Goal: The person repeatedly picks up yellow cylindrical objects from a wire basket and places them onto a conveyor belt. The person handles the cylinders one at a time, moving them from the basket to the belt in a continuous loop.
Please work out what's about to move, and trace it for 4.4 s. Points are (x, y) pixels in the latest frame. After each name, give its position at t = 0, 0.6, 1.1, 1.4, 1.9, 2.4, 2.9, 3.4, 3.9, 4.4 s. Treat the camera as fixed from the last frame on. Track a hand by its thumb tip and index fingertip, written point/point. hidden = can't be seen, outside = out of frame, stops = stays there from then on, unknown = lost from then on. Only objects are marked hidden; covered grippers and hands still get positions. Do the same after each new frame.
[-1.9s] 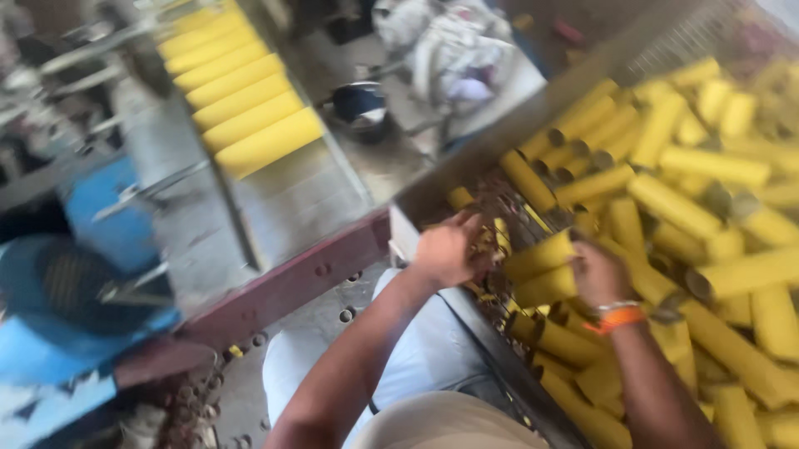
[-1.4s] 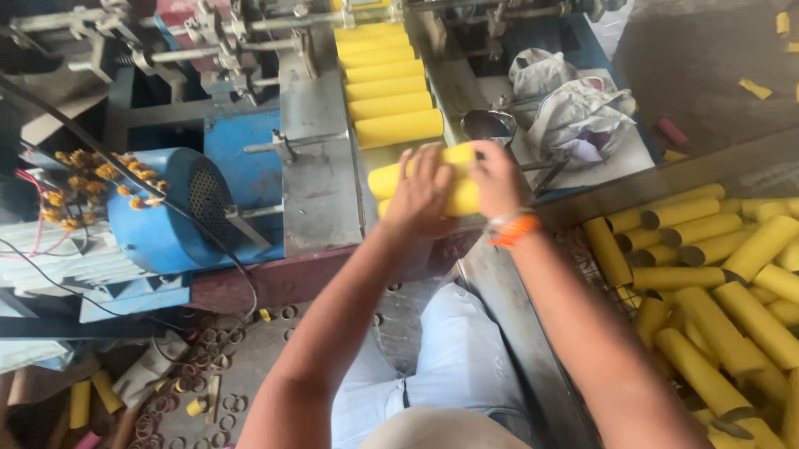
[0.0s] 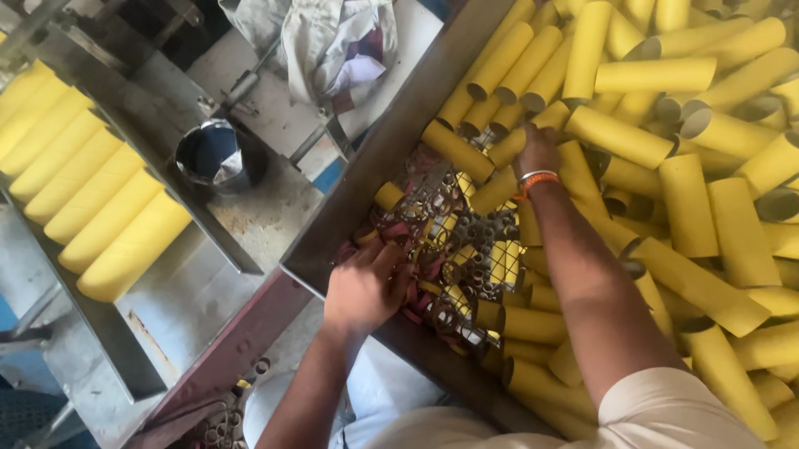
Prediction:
yellow cardboard tube: hidden (529, 204) (200, 276) (167, 269) (108, 243) (108, 243) (108, 243) (108, 243) hidden hidden
yellow cardboard tube: hidden (548, 246) (232, 328) (194, 300) (130, 272) (130, 272) (130, 272) (130, 272) hidden hidden
yellow cardboard tube: hidden hidden hidden hidden hidden hidden hidden (333, 300) (160, 291) (95, 266)
yellow cardboard tube: hidden hidden hidden hidden hidden hidden hidden (336, 389) (185, 326) (109, 308)
left hand: (407, 267)/(401, 255) (407, 259)/(398, 242) (306, 309)/(241, 266) (243, 292)/(193, 252) (312, 285)/(285, 249) (399, 285)/(384, 254) (406, 283)/(396, 247) (361, 353)/(289, 293) (232, 315)/(171, 275) (294, 285)/(267, 253)
right hand: (520, 153)/(528, 130) (543, 187)/(531, 176) (276, 217)/(268, 190) (203, 230)/(198, 221) (520, 252)/(523, 242) (489, 232)/(487, 212) (624, 203)/(633, 190) (474, 245)/(463, 237) (239, 234)/(215, 233) (535, 279)/(530, 263)

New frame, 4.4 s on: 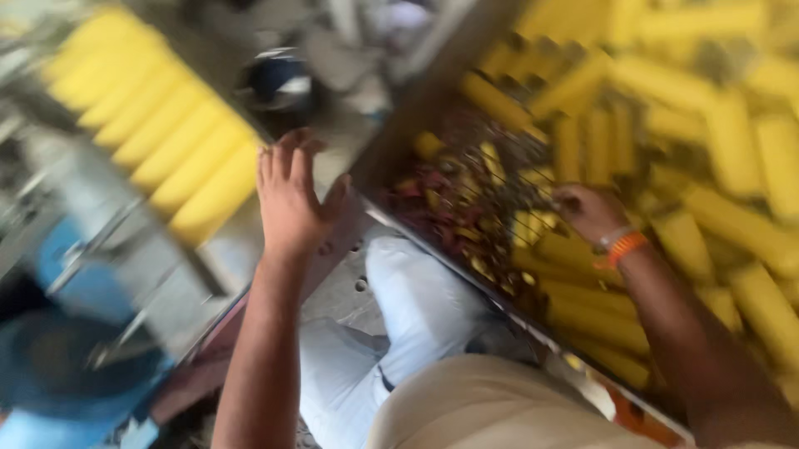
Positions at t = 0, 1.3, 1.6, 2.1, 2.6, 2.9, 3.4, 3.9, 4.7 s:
yellow cardboard tube: hidden (289, 110) (222, 195) (200, 169) (200, 169) (200, 169) (200, 169) (200, 169) hidden
yellow cardboard tube: hidden (313, 184) (245, 237) (237, 197) (237, 197) (237, 197) (237, 197) (237, 197) hidden
yellow cardboard tube: hidden hidden hidden hidden hidden hidden (532, 210) (296, 172) (195, 174)
yellow cardboard tube: hidden hidden hidden hidden hidden hidden (564, 247) (339, 216) (276, 202)
left hand: (341, 183)/(319, 147) (352, 248)/(285, 197) (284, 242)/(232, 199) (326, 206)/(293, 173) (460, 217)/(448, 193) (456, 215)/(444, 192) (464, 205)/(451, 176) (319, 204)/(268, 145) (302, 215)/(269, 172)
right hand: (558, 210)/(553, 196) (395, 64)/(382, 15) (259, 156)/(248, 147) (536, 188)/(536, 176) (491, 241)/(487, 231) (502, 275)/(490, 252) (541, 233)/(541, 208) (378, 172)/(365, 145) (348, 164)/(347, 149)

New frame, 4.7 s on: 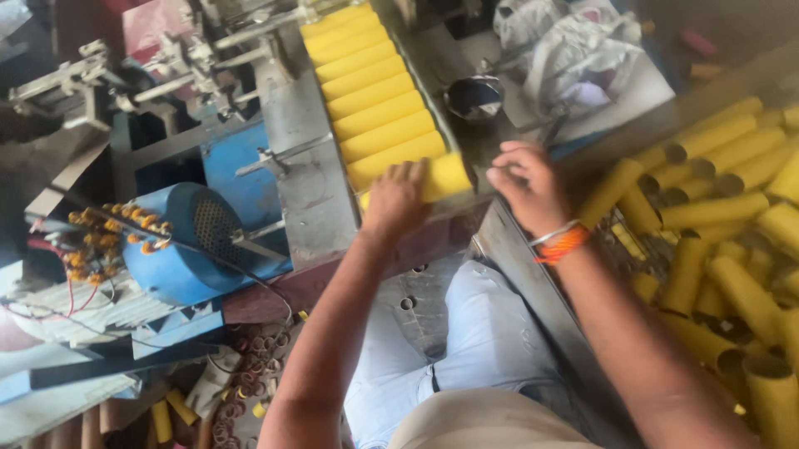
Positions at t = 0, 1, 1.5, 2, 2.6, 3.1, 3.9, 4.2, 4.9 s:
yellow cardboard tube: (418, 183) (372, 153) (372, 153) (372, 153) hidden hidden hidden hidden hidden
yellow cardboard tube: hidden hidden hidden (612, 193) (385, 157) (371, 133) stops
yellow cardboard tube: hidden hidden hidden (642, 246) (404, 180) (380, 158) stops
left hand: (430, 203)/(424, 160) (561, 279)/(560, 238) (572, 269)/(569, 232) (570, 252)/(554, 192) (414, 202)/(390, 142) (492, 215)/(497, 161) (557, 260)/(559, 227) (570, 262)/(564, 228) (533, 235)/(506, 154)
right hand: (494, 177)/(498, 165) (579, 287)/(574, 267) (536, 337)/(528, 332) (689, 207)/(684, 195) (440, 146)/(441, 132) (681, 289)/(692, 278) (598, 325)/(583, 299) (587, 258)/(584, 255) (630, 145)/(634, 118)

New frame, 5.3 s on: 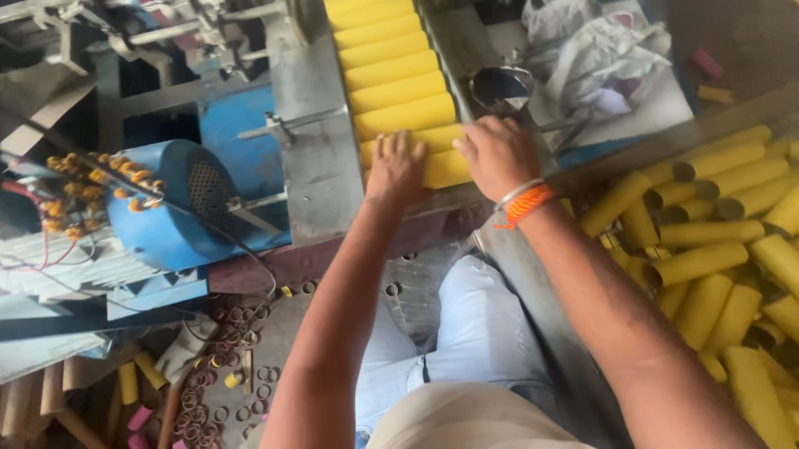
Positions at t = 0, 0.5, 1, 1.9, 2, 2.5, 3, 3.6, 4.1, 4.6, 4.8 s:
yellow cardboard tube: (418, 143) (414, 112) (414, 112) (414, 112) (414, 112) hidden hidden hidden hidden hidden hidden
yellow cardboard tube: (431, 172) (421, 138) (421, 138) (421, 138) (421, 138) hidden hidden hidden hidden hidden hidden
yellow cardboard tube: hidden hidden hidden (681, 175) (615, 168) (434, 136) (403, 124) stops
yellow cardboard tube: hidden hidden hidden (650, 224) (595, 219) (439, 179) (408, 153) stops
left hand: (432, 193)/(420, 141) (531, 213)/(535, 160) (573, 240)/(576, 213) (559, 249)/(533, 189) (525, 254)/(487, 201) (467, 410)/(467, 386) (494, 382)/(494, 345) (637, 397)/(626, 355) (519, 321)/(522, 298) (484, 330)/(487, 310) (463, 322)/(466, 308)
right hand: (463, 142)/(466, 135) (625, 275)/(638, 257) (590, 264)/(593, 257) (758, 218)/(770, 199) (694, 195)/(709, 173) (487, 125)/(492, 106) (624, 208)/(629, 202) (542, 346)/(535, 331) (558, 348)/(541, 334) (592, 380)/(572, 363) (592, 356)/(574, 344)

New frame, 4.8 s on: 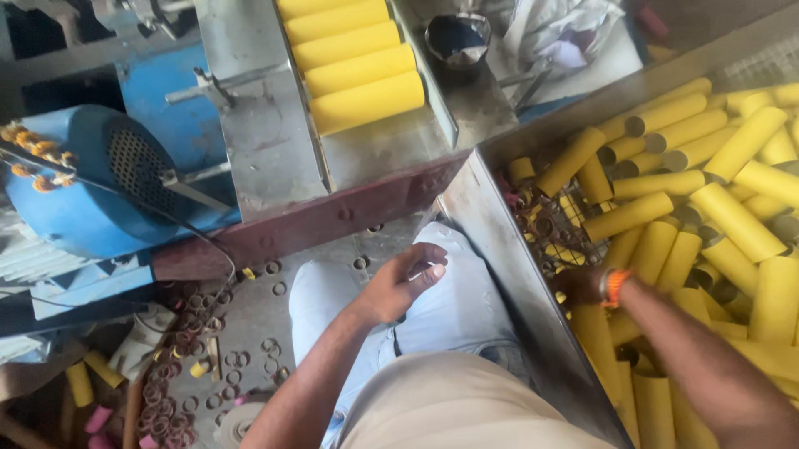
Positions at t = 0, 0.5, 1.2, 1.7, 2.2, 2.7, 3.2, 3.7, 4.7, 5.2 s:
yellow cardboard tube: hidden (521, 75) (380, 93) (346, 58) (346, 58) (346, 58) (346, 58) (346, 58) hidden hidden
yellow cardboard tube: hidden (526, 135) (396, 126) (356, 88) (356, 88) (356, 88) (356, 88) (356, 88) hidden hidden
yellow cardboard tube: hidden hidden hidden hidden hidden hidden hidden (579, 224) (361, 102) (336, 64)
yellow cardboard tube: hidden hidden hidden hidden hidden hidden hidden (603, 265) (374, 134) (346, 96)
left hand: (440, 273)/(442, 260) (446, 204)/(428, 157) (403, 151)/(391, 99) (562, 218)/(563, 178) (549, 197)/(549, 186) (548, 193)/(550, 181) (547, 205)/(546, 184) (560, 204)/(556, 177) (372, 162)/(363, 118) (543, 205)/(537, 181)
right hand: (558, 301)/(541, 291) (609, 76)/(615, 55) (547, 159)/(549, 153) (569, 229)/(582, 218) (657, 200)/(689, 196) (578, 230)/(595, 222) (587, 230)/(605, 207) (611, 237)/(612, 223) (582, 161)/(588, 151) (500, 239)/(501, 224)

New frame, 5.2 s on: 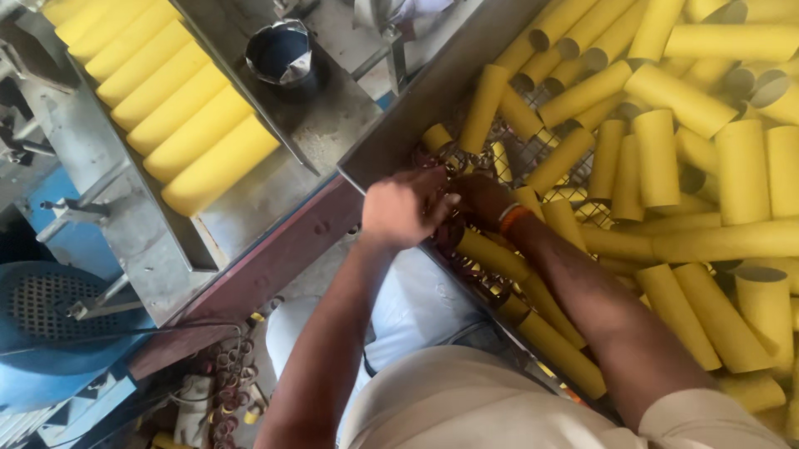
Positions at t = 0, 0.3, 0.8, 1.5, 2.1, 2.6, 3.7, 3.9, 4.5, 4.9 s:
yellow cardboard tube: hidden hidden (472, 116) (240, 160) (200, 148) (200, 148) (200, 148) (200, 148) hidden hidden
yellow cardboard tube: hidden hidden (491, 168) (267, 184) (222, 175) (222, 175) (222, 175) (222, 175) hidden hidden
yellow cardboard tube: hidden hidden hidden hidden hidden hidden (203, 198) (211, 193) (233, 160) (226, 167)
yellow cardboard tube: hidden hidden hidden hidden hidden hidden (248, 226) (253, 219) (264, 185) (247, 196)
left hand: (454, 194)/(442, 169) (447, 190)/(437, 173) (400, 227)/(374, 176) (282, 212)/(229, 167) (450, 206)/(439, 166) (455, 202)/(442, 166) (297, 237)/(249, 206) (297, 228)/(252, 203) (288, 200)/(250, 163) (451, 197)/(437, 166)
right hand: (458, 214)/(454, 199) (466, 251)/(457, 246) (558, 115)/(550, 98) (320, 116)/(316, 103) (536, 217)/(533, 193) (529, 217)/(528, 200) (297, 136)/(285, 106) (290, 135)/(281, 111) (408, 129)/(410, 113) (504, 213)/(518, 192)

